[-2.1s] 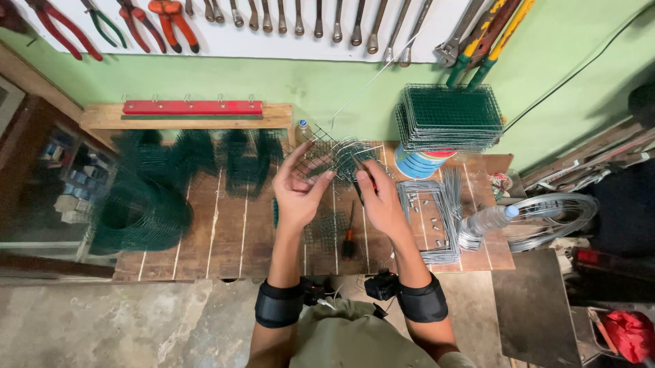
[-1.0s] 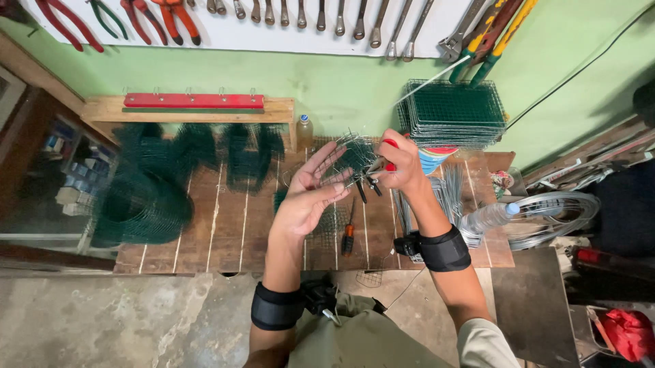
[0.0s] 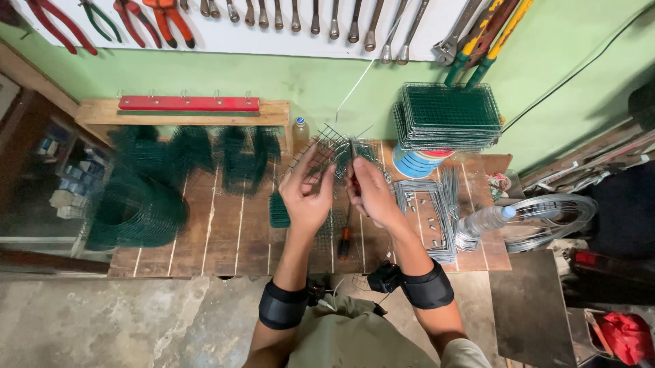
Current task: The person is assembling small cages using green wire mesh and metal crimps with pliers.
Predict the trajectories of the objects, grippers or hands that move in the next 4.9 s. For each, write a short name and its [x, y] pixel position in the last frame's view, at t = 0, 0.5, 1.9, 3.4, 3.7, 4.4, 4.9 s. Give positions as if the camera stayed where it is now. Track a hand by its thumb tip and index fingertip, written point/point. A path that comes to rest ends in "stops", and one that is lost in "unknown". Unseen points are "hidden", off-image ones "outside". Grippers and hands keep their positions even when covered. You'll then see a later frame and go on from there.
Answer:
red-handled needle-nose pliers: [354, 164] [355, 176] [356, 179] [387, 154] [382, 130] [362, 164] [334, 166]
small wire mesh panel: [325, 151] [321, 145] [323, 150] [333, 156] [331, 160] [314, 142] [296, 145]
long bent silver wire: [337, 119] [321, 115] [329, 119] [334, 121] [315, 123] [277, 138] [260, 140]
left hand: [330, 167]/[316, 144] [333, 173]/[302, 136] [337, 178]/[309, 141] [322, 171]/[309, 143] [319, 169]/[316, 150] [302, 165]/[308, 156] [282, 165]/[288, 157]
right hand: [359, 161]/[350, 178] [361, 161]/[350, 180] [369, 163]/[346, 177] [367, 144]/[371, 151] [361, 132]/[362, 135] [342, 161]/[344, 150] [334, 157]/[321, 158]

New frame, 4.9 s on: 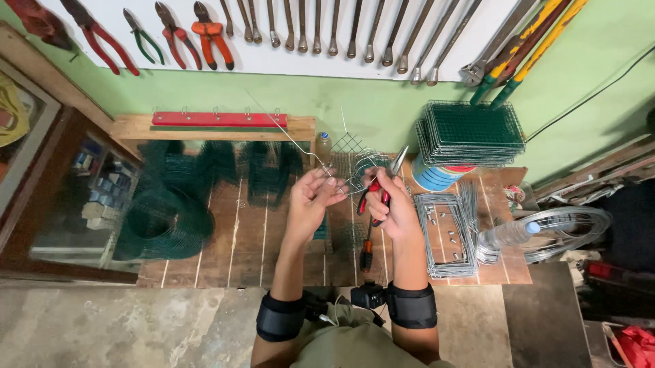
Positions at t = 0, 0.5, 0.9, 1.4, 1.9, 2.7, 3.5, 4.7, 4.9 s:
red-handled needle-nose pliers: [385, 181] [386, 179] [385, 176] [386, 171] [392, 165] [366, 187] [359, 187] [366, 176] [377, 163]
small wire mesh panel: [346, 159] [338, 163] [338, 161] [338, 159] [337, 164] [325, 160] [314, 155] [316, 161] [320, 161]
long bent silver wire: [310, 154] [304, 161] [301, 170] [302, 172] [303, 181] [293, 180] stops
left hand: [332, 179]/[335, 171] [329, 185]/[323, 173] [330, 186]/[323, 181] [331, 180]/[324, 178] [334, 184]/[319, 187] [320, 178]/[306, 180] [312, 175]/[298, 178] [308, 180]/[293, 184] [314, 182]/[298, 186]
right hand: [385, 172]/[370, 173] [371, 172]/[372, 174] [374, 167]/[374, 168] [372, 160]/[375, 162] [371, 156]/[375, 159] [340, 186]/[358, 152] [341, 185]/[335, 171] [336, 182]/[347, 153] [353, 154]/[354, 145]

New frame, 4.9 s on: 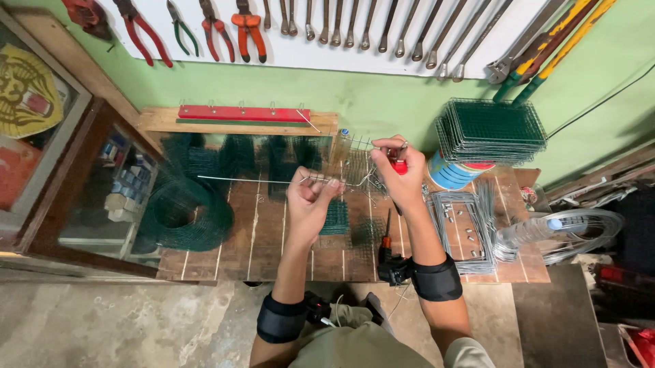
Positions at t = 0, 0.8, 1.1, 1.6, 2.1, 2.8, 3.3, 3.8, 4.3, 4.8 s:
red-handled needle-nose pliers: [398, 163] [387, 178] [368, 191] [368, 192] [375, 189] [370, 186] [344, 188] [345, 192] [347, 193] [374, 171]
small wire mesh panel: [341, 160] [341, 160] [330, 161] [323, 160] [324, 162] [322, 177] [316, 167] stops
long bent silver wire: [309, 180] [319, 140] [314, 139] [292, 142] [293, 143] [288, 175] [280, 161] [281, 170] [283, 180] [290, 157]
left hand: [334, 181]/[319, 184] [332, 185]/[303, 164] [334, 181]/[324, 156] [334, 182]/[325, 166] [334, 184]/[328, 171] [338, 188]/[334, 175] [330, 176]/[319, 169] [334, 179]/[324, 174] [332, 179]/[320, 181] [338, 182]/[327, 176]
right hand: [374, 153]/[375, 145] [363, 164]/[365, 159] [359, 191]/[349, 175] [352, 186]/[348, 176] [345, 186]/[359, 170] [349, 184]/[354, 180] [349, 185]/[341, 196] [350, 187]/[346, 205] [349, 184]/[349, 205] [352, 181]/[364, 168]

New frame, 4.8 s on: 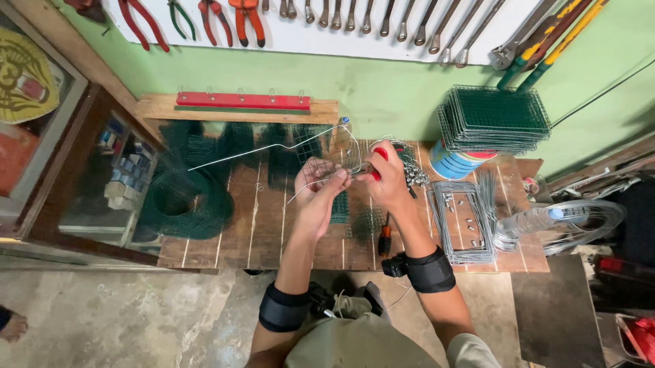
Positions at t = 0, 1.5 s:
red-handled needle-nose pliers: [378, 163] [354, 182]
long bent silver wire: [293, 147] [280, 156]
right hand: [355, 172]/[367, 160] [345, 174]/[351, 180]

